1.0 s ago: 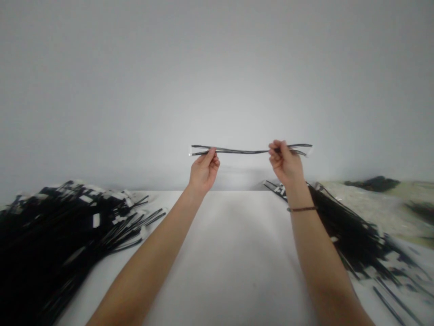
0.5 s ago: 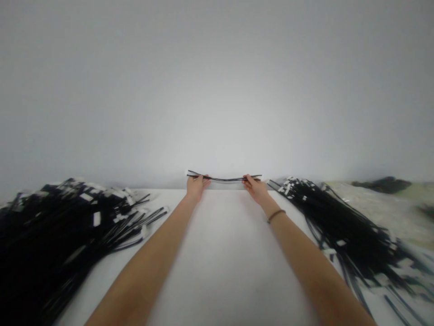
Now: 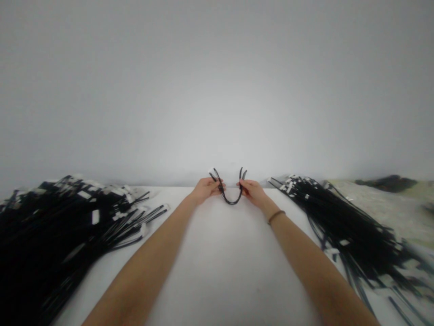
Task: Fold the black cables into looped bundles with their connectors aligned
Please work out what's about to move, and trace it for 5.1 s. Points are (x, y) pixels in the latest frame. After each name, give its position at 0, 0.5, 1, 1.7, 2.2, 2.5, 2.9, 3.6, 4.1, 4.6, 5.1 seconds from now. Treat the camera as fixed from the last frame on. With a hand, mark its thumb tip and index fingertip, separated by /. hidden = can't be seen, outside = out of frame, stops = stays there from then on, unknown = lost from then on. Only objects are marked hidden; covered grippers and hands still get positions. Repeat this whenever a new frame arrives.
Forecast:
black cable with white connectors: (232, 203) (234, 213) (234, 214) (232, 218) (229, 212) (229, 211) (234, 213) stops
left hand: (220, 182)/(222, 181) (225, 191)/(230, 185) (225, 191)/(230, 189) (224, 192)/(229, 191) (223, 184)/(222, 188) (225, 178)/(224, 182) (229, 184)/(228, 186) (230, 186)/(228, 187) stops
right hand: (240, 181)/(238, 185) (235, 190)/(232, 187) (236, 184)/(233, 187) (237, 187)/(233, 190) (236, 188)/(233, 186) (238, 181)/(234, 183) (235, 181)/(232, 185) (231, 186)/(234, 189) stops

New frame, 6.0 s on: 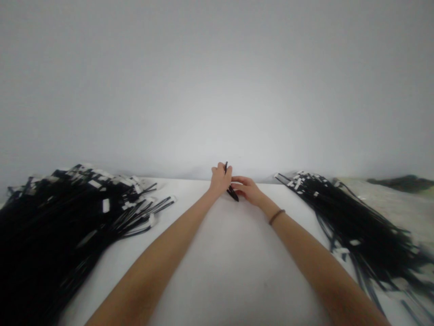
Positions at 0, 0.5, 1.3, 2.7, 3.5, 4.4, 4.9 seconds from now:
black cable with white connectors: (235, 197) (231, 199) (232, 207) stops
left hand: (231, 167)/(228, 171) (225, 166)/(220, 166) (233, 185)/(225, 182) stops
right hand: (233, 185)/(229, 180) (244, 175)/(243, 180) (238, 185)/(235, 182) stops

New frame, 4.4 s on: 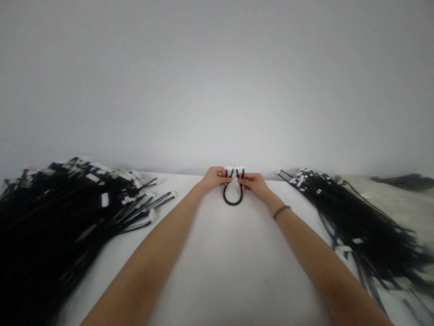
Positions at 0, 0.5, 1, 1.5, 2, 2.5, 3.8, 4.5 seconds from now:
black cable with white connectors: (233, 204) (233, 204) (248, 220) (240, 227) (241, 230) (245, 231) (245, 235) (247, 237)
left hand: (233, 181)/(226, 178) (234, 181)/(226, 178) (227, 191)/(245, 194) (236, 177)/(237, 180) (237, 181)/(240, 182) (236, 182)/(239, 184) (237, 184)/(240, 184) (237, 186)/(241, 185)

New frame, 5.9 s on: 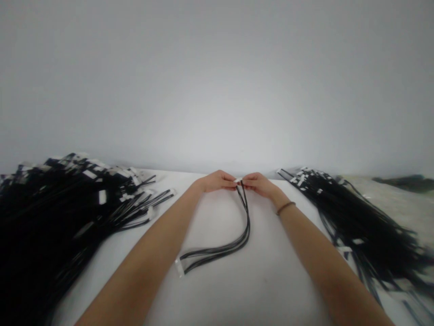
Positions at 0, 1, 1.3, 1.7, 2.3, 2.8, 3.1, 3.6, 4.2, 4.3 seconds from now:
black cable with white connectors: (244, 239) (241, 239) (236, 238) (233, 238) (231, 237) (230, 237) (231, 238) (232, 236) (238, 230) (238, 231)
left hand: (236, 186)/(242, 185) (236, 185)/(240, 186) (234, 181)/(237, 183) (234, 180)/(237, 182) (234, 177)/(237, 180) (234, 178)/(234, 180) (234, 179)/(231, 181) (235, 182)/(234, 183) stops

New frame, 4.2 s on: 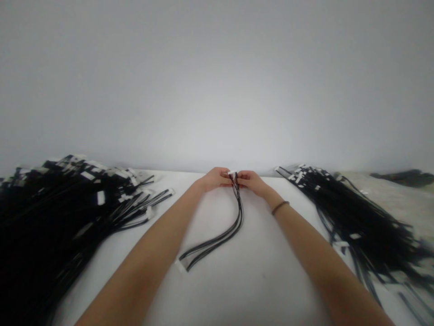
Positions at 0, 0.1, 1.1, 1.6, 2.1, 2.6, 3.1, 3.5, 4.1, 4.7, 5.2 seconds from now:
black cable with white connectors: (237, 228) (237, 228) (252, 207) (254, 172) (234, 163) (225, 163) (228, 163) (231, 160) (232, 160) (229, 186) (236, 215)
left hand: (234, 183)/(233, 179) (234, 183)/(233, 178) (234, 171)/(234, 174) (215, 160)/(219, 164) (197, 155)/(201, 159) (189, 154)/(191, 156) (191, 158)/(191, 156) (198, 156)/(202, 154) (193, 156)/(202, 155) (202, 155)/(207, 157) (236, 171)/(241, 179)
right hand: (235, 181)/(236, 181) (235, 181)/(235, 181) (241, 174)/(233, 180) (252, 161)/(235, 174) (262, 158)/(241, 169) (258, 159)/(242, 169) (252, 160)/(247, 166) (256, 159)/(250, 166) (261, 157)/(250, 161) (253, 174)/(249, 185) (239, 182)/(238, 185)

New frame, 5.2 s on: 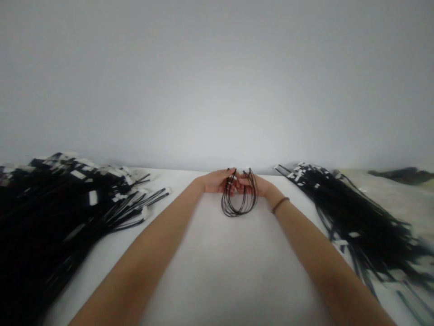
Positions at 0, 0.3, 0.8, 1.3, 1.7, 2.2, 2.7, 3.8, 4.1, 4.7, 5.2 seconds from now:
black cable with white connectors: (235, 214) (239, 206) (239, 206) (239, 207) (235, 204) (232, 205) (234, 212) stops
left hand: (235, 170)/(240, 178) (238, 166)/(242, 178) (238, 167)/(242, 178) (238, 166)/(240, 181) (235, 162)/(240, 178) (227, 159)/(237, 170) (235, 169)/(237, 173) (238, 174)/(240, 176) stops
right hand: (239, 181)/(237, 183) (237, 170)/(239, 181) (236, 170)/(239, 181) (236, 172)/(238, 179) (236, 171)/(237, 179) (234, 174)/(235, 178) (233, 175)/(236, 178) (232, 180)/(227, 169) (232, 180)/(228, 173) (231, 178)/(231, 178) (232, 179)/(232, 179)

